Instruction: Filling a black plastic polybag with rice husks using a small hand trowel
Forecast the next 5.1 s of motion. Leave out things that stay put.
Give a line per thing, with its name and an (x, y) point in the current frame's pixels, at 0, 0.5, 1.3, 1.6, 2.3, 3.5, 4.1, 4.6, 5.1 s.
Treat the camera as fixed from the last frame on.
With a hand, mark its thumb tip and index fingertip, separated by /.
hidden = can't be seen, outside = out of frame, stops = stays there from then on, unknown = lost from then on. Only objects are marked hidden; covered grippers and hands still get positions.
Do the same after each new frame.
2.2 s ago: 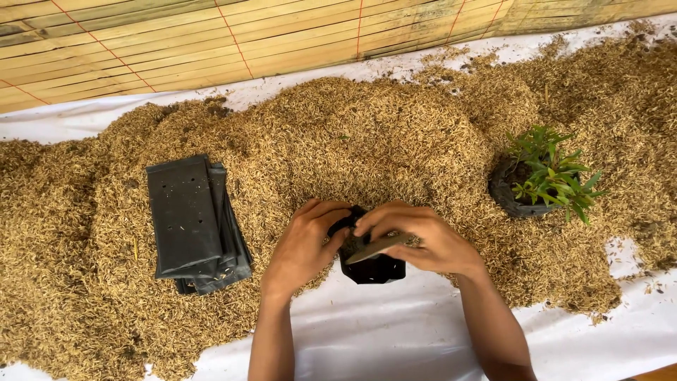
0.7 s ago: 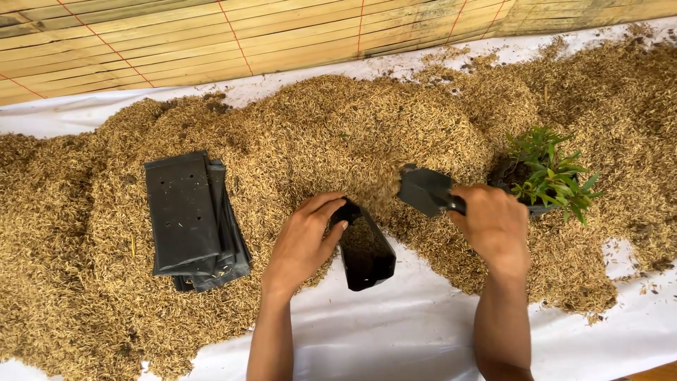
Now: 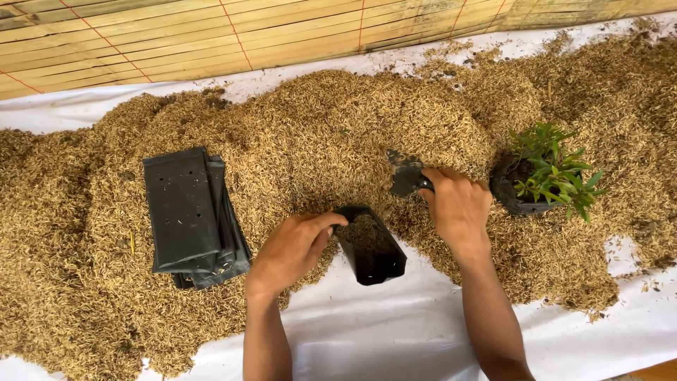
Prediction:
small black hand trowel: (409, 178) (426, 179) (422, 229) (399, 229) (441, 185) (402, 173) (412, 170) (421, 226) (417, 226)
left hand: (321, 235)/(344, 225) (331, 248)/(348, 240) (338, 246)/(346, 242) (339, 245)/(347, 240) (339, 238)/(342, 221) (338, 234)/(342, 207) (339, 234)/(343, 220) (337, 230)/(341, 209) (337, 228)/(337, 208)
right hand: (425, 190)/(425, 175) (448, 195)/(442, 177) (455, 241)/(442, 216) (433, 241)/(418, 218) (479, 212)/(477, 185) (427, 195)/(420, 179) (445, 193)/(438, 170) (468, 244)/(450, 218) (470, 248)/(456, 222)

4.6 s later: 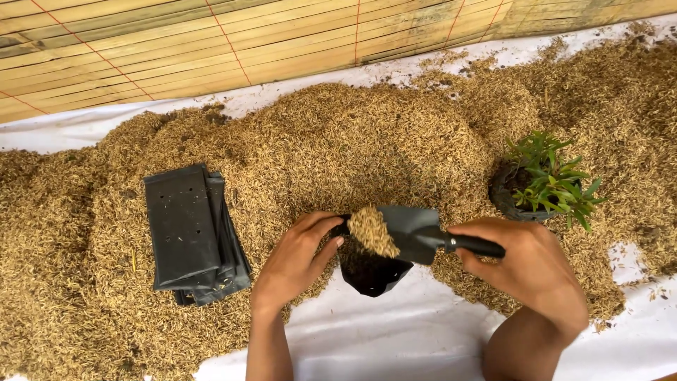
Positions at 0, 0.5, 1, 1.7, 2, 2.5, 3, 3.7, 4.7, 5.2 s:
small black hand trowel: (421, 236) (417, 237) (431, 187) (394, 176) (388, 173) (419, 187) (416, 244) (414, 239) (433, 165) (412, 210)
right hand: (469, 254)/(450, 227) (471, 258)/(456, 232) (460, 209)/(454, 200) (425, 192)/(414, 179) (413, 191)/(406, 176) (453, 208)/(445, 186) (464, 263)/(449, 235) (461, 261)/(452, 236) (421, 194)/(400, 165) (395, 227)/(395, 221)

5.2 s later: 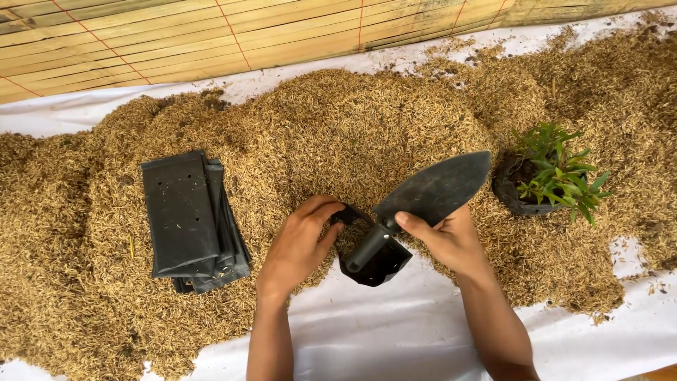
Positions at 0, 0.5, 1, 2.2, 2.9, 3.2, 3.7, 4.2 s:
small black hand trowel: (418, 201) (383, 219) (377, 233) (387, 235) (382, 237) (381, 222) (385, 224) (384, 232)
left hand: (335, 227)/(343, 208) (329, 229)/(347, 213) (329, 235)/(349, 221) (322, 230)/(331, 213) (328, 222)/(337, 212) (331, 222)/(340, 211) (330, 219)/(339, 209) (338, 217)/(348, 207)
right hand: (400, 218)/(400, 212) (380, 221)/(381, 220) (375, 232)/(369, 230) (391, 236)/(387, 236) (387, 236)/(382, 236) (384, 227)/(381, 226) (391, 224)/(383, 222) (394, 233)/(383, 228)

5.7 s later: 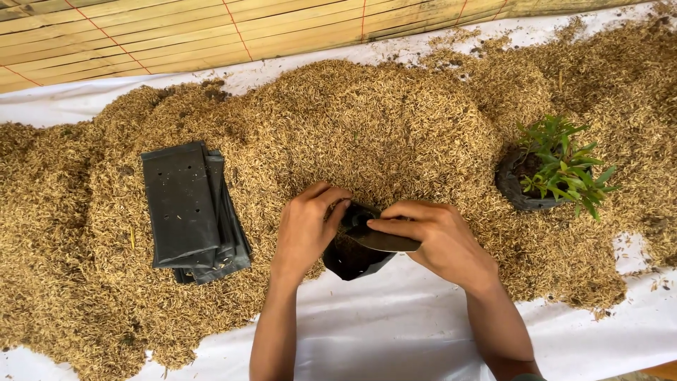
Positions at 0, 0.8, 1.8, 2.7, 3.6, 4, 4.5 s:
small black hand trowel: (379, 238) (381, 258) (379, 257) (387, 237) (382, 238) (359, 250) (470, 189)
right hand: (391, 233)/(374, 230) (399, 250)/(375, 249) (396, 259)/(379, 251) (395, 239)/(385, 235) (392, 238)/(380, 234) (372, 242)/(354, 233) (431, 222)/(436, 182)

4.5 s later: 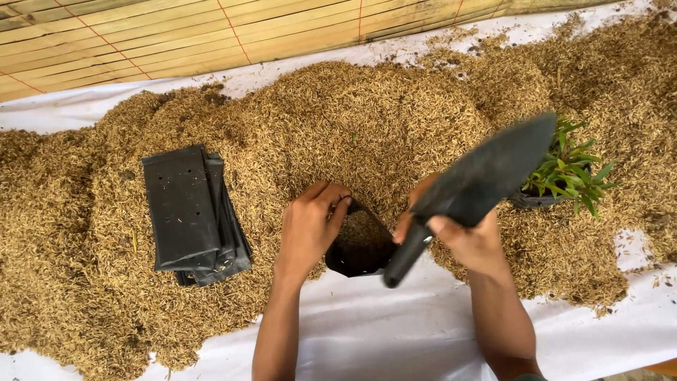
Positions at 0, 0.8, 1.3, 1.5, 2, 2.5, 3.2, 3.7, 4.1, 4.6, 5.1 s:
small black hand trowel: (465, 190) (448, 163) (450, 161) (446, 150) (466, 181) (456, 194) (405, 160) (420, 165) (425, 184) (428, 238) (400, 235)
left hand: (346, 203)/(348, 198) (339, 200)/(345, 191) (345, 204)/(351, 193) (347, 205)/(351, 193) (341, 205)/(347, 194) (341, 204)/(347, 193) (341, 203)/(345, 195) (321, 214)/(328, 209) (334, 218)/(335, 213) (340, 210)/(345, 207) (334, 208)/(340, 198)
right hand: (428, 223)/(432, 183) (483, 184)/(471, 168) (481, 190)/(492, 170) (477, 176)/(483, 158) (496, 210)/(499, 180) (483, 220)/(486, 196) (417, 178)/(422, 162) (440, 187)/(438, 169) (451, 205)/(443, 180) (466, 256)/(448, 231) (434, 248)/(429, 223)

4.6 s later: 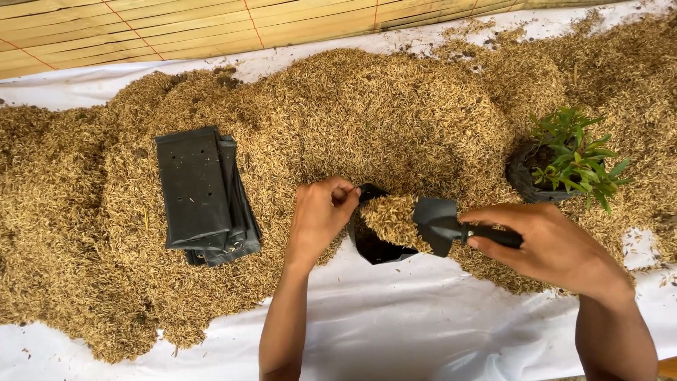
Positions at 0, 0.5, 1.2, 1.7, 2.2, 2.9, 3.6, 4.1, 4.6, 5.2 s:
small black hand trowel: (439, 225) (412, 220) (471, 178) (420, 144) (417, 144) (418, 144) (431, 219) (410, 218) (469, 125) (456, 170)
left hand: (352, 195)/(357, 193) (346, 193)/(352, 184) (339, 191)/(345, 183) (341, 192)/(346, 187) (340, 192)/(345, 187) (341, 192)/(346, 187) (343, 192)/(346, 183) (345, 195)/(353, 184) stops
right hand: (478, 244)/(460, 218) (446, 233)/(441, 209) (507, 200)/(499, 175) (441, 164)/(436, 151) (448, 165)/(439, 152) (439, 164)/(430, 150) (471, 240)/(454, 212) (463, 241)/(449, 211) (458, 207)/(453, 166) (412, 201)/(409, 188)

